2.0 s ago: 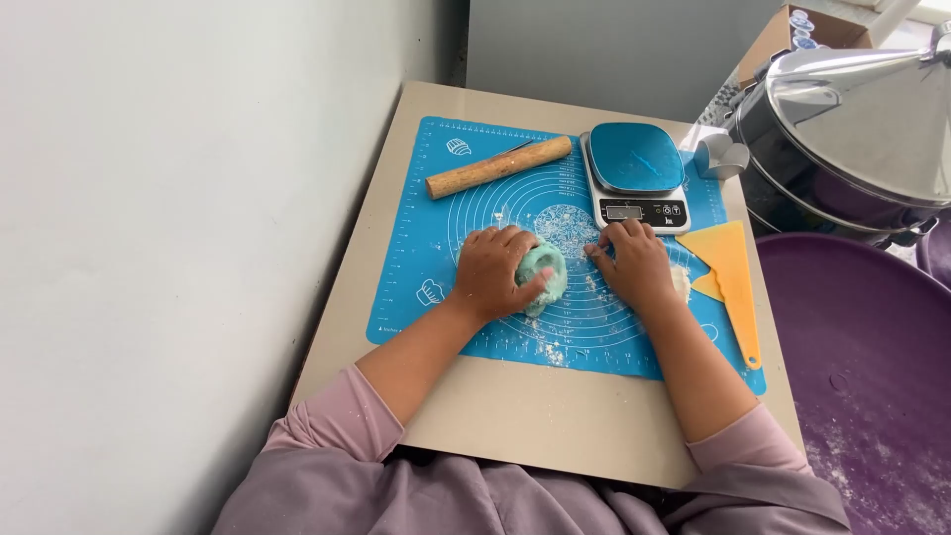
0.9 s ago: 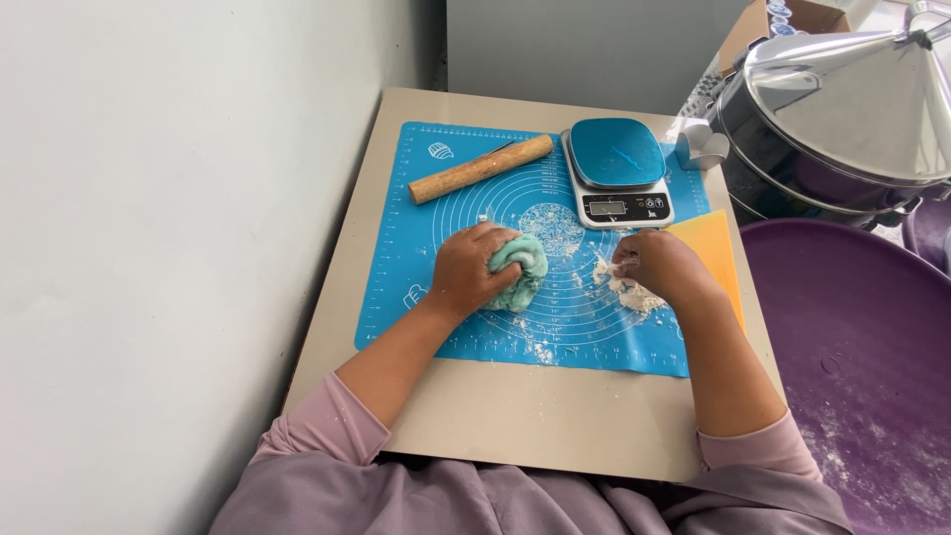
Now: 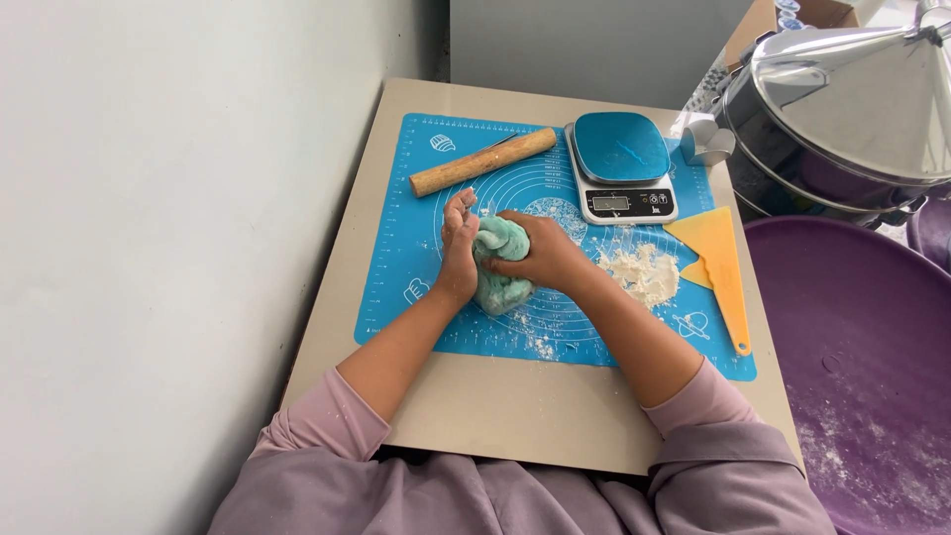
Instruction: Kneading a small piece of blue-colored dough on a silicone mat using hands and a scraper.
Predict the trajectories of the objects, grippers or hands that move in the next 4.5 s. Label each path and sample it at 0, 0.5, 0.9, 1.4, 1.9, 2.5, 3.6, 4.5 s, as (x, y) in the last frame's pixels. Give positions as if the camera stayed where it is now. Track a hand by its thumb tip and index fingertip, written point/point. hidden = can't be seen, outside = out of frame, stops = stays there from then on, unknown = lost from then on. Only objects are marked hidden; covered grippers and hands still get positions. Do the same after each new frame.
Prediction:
light blue dough: (501, 263) (522, 217) (512, 238) (504, 251) (521, 245) (514, 250) (501, 260) (518, 252)
left hand: (471, 212)/(470, 188) (519, 245)/(483, 193) (526, 257)/(514, 209) (513, 289)/(492, 203) (501, 227)/(480, 202) (530, 262)/(520, 225) (462, 210)/(477, 203) (517, 253)/(506, 218)
right hand: (485, 267)/(486, 228) (537, 202)/(522, 198) (526, 204)/(519, 172) (493, 267)/(495, 205) (521, 228)/(523, 207) (493, 230)/(496, 190) (503, 257)/(505, 228) (498, 218)/(513, 209)

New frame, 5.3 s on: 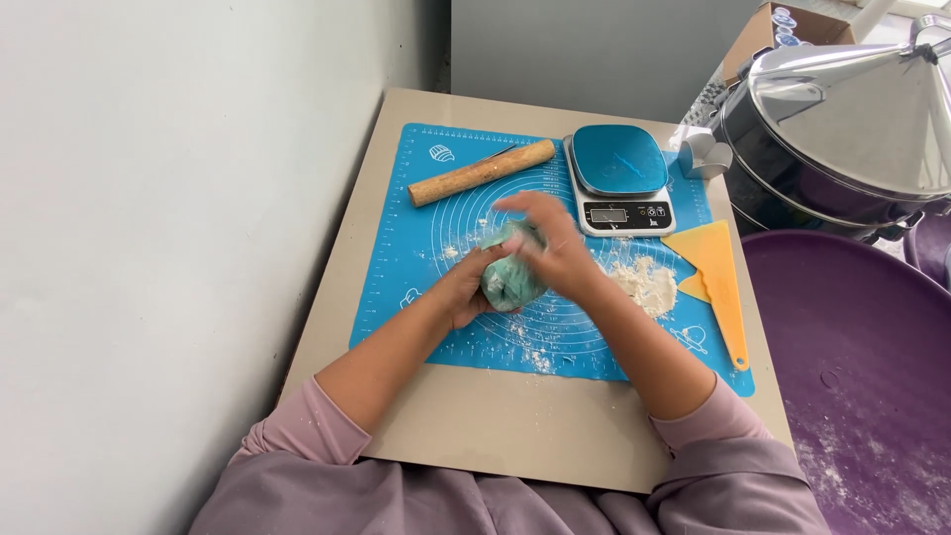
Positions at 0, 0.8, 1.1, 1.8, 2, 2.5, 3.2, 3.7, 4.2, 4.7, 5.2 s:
light blue dough: (510, 272) (526, 231) (515, 229) (506, 255) (510, 256) (521, 261) (526, 258) (522, 257) (502, 266) (500, 264) (494, 227)
left hand: (518, 239)/(509, 244) (489, 227)/(469, 197) (501, 231)/(472, 204) (519, 286)/(494, 201) (524, 292)/(501, 218) (507, 280)/(508, 227) (528, 266)/(510, 225) (528, 270)/(510, 215) (479, 224)/(465, 186) (455, 213)/(467, 197) (484, 231)/(495, 214)
right hand: (505, 250)/(495, 209) (524, 240)/(530, 197) (521, 237)/(517, 208) (490, 266)/(492, 214) (491, 272)/(495, 214) (597, 284)/(602, 241) (643, 310)/(637, 283) (647, 278)/(640, 269) (488, 285)/(488, 212) (486, 260)/(487, 227) (489, 237)/(491, 182)

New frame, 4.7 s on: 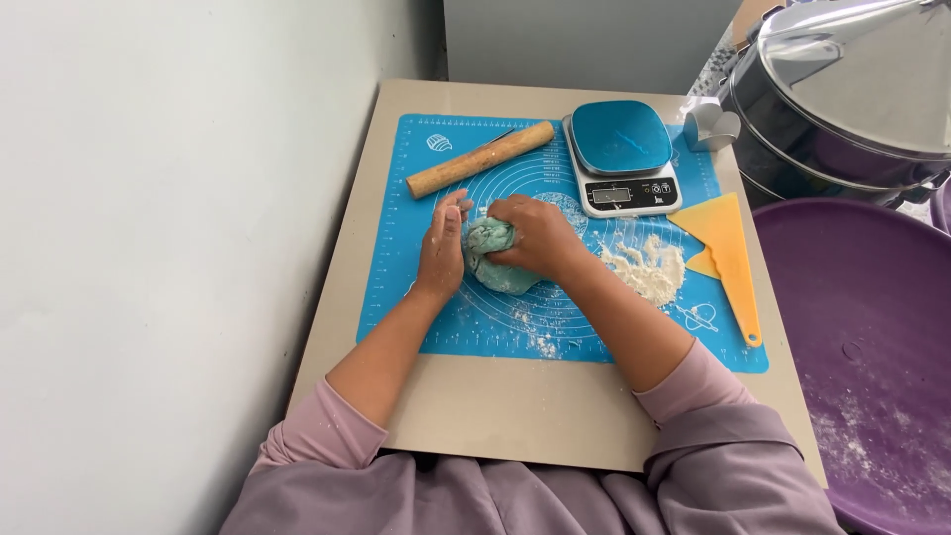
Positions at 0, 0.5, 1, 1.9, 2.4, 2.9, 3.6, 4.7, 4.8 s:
light blue dough: (499, 256) (489, 219) (501, 240) (508, 241) (492, 241) (513, 214) (506, 232) stops
left hand: (449, 207)/(462, 190) (480, 223)/(492, 206) (508, 256)/(499, 216) (499, 244)/(501, 213) (482, 276)/(483, 194) (509, 247)/(473, 179) (502, 246)/(482, 192) (510, 239)/(483, 189) (515, 242)/(489, 190)
right hand: (484, 253)/(484, 219) (482, 229)/(482, 174) (494, 283)/(481, 188) (511, 248)/(491, 160) (492, 279)/(480, 209) (519, 224)/(524, 190) (608, 227)/(614, 199) (648, 248)/(656, 250) (654, 247)/(647, 242)

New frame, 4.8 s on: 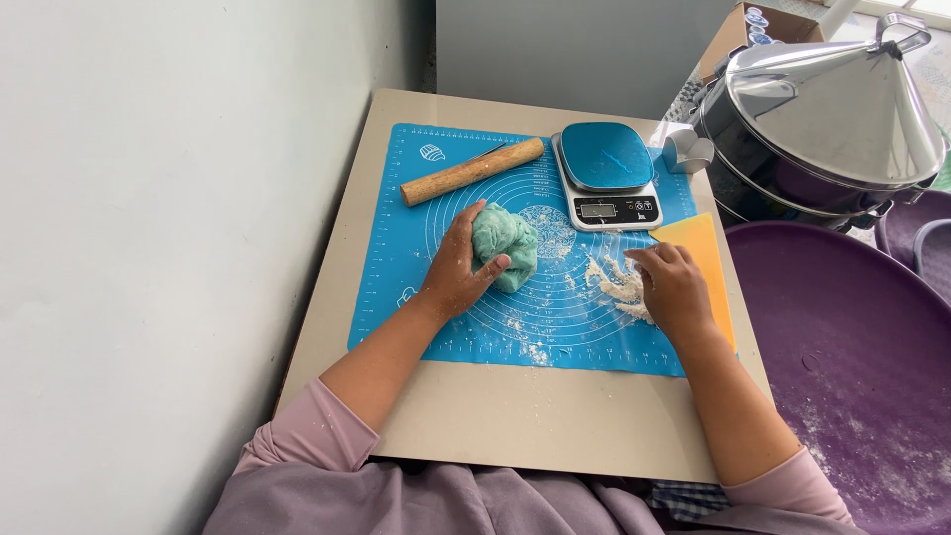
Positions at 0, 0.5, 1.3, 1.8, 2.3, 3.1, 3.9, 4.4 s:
light blue dough: (505, 247) (512, 257) (528, 222) (485, 238) (501, 253) (501, 251) (502, 236) (528, 204)
left hand: (510, 255)/(484, 204) (494, 256)/(494, 207) (496, 246)/(472, 204) (495, 252)/(463, 203) (483, 275)/(495, 221) (503, 261)/(492, 214) (462, 220)/(451, 247) (508, 248)/(474, 201)
right hand: (637, 264)/(630, 258) (505, 298)/(494, 216) (525, 226)/(547, 190) (503, 235)/(516, 187) (486, 260)/(491, 215) (503, 231)/(508, 207) (499, 246)/(508, 203) (549, 203)/(542, 173)

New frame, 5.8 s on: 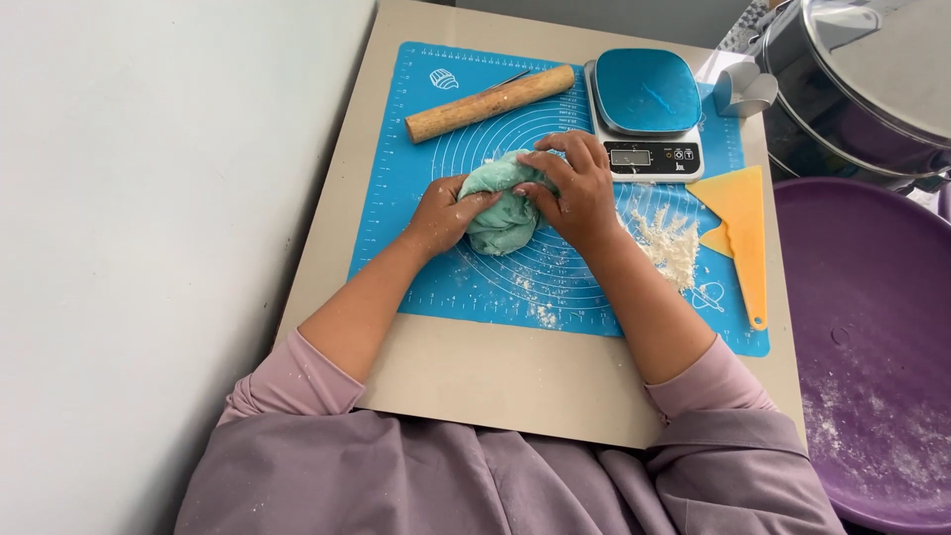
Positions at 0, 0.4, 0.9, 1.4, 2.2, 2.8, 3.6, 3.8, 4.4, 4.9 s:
light blue dough: (502, 204) (498, 204) (499, 201) (519, 203) (542, 195) (537, 199) (508, 209) (510, 204) (541, 178) (524, 198)
left hand: (495, 192)/(501, 189) (487, 186)/(501, 191) (498, 206)/(495, 183) (543, 251)/(531, 170) (549, 237)/(549, 184) (526, 208)/(534, 199) (491, 180)/(503, 170) (482, 174)/(492, 159) (493, 177)/(501, 163) (528, 231)/(502, 166)
right hand: (517, 179)/(522, 160) (499, 215)/(510, 196) (504, 203)/(511, 198) (534, 179)/(532, 171) (619, 246)/(619, 210) (668, 250)/(657, 240) (499, 226)/(501, 182) (475, 248)/(483, 183) (540, 164)/(553, 145) (543, 165)/(550, 147)

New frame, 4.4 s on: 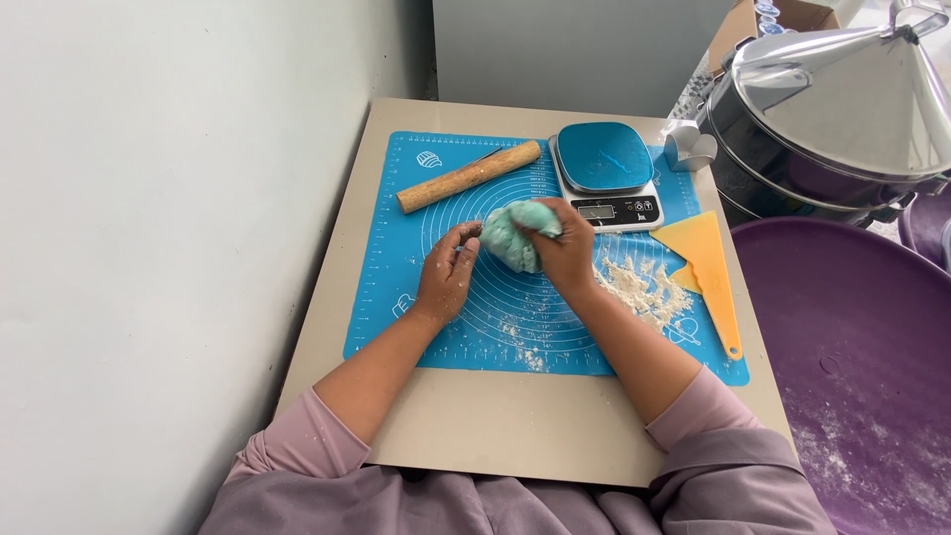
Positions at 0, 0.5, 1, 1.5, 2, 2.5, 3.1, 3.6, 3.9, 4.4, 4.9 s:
light blue dough: (517, 235) (504, 253) (507, 257) (510, 258) (513, 258) (514, 259) (521, 260) (521, 258) (521, 255) (517, 251) (507, 250)
left hand: (474, 237)/(482, 224) (510, 282)/(483, 227) (514, 273)/(486, 229) (508, 260)/(484, 228) (507, 260)/(482, 231) (509, 264)/(483, 233) (541, 317)/(521, 231) (525, 290)/(517, 229) (513, 282)/(512, 227) (505, 277)/(505, 222) (497, 271)/(497, 221)
right hand: (515, 223)/(524, 206) (517, 223)/(523, 208) (523, 232)/(525, 211) (550, 223)/(532, 210) (543, 250)/(535, 224) (542, 241)/(532, 220) (542, 240)/(530, 223) (540, 240)/(530, 224) (540, 241)/(530, 225) (543, 240)/(536, 220) (510, 260)/(509, 214)

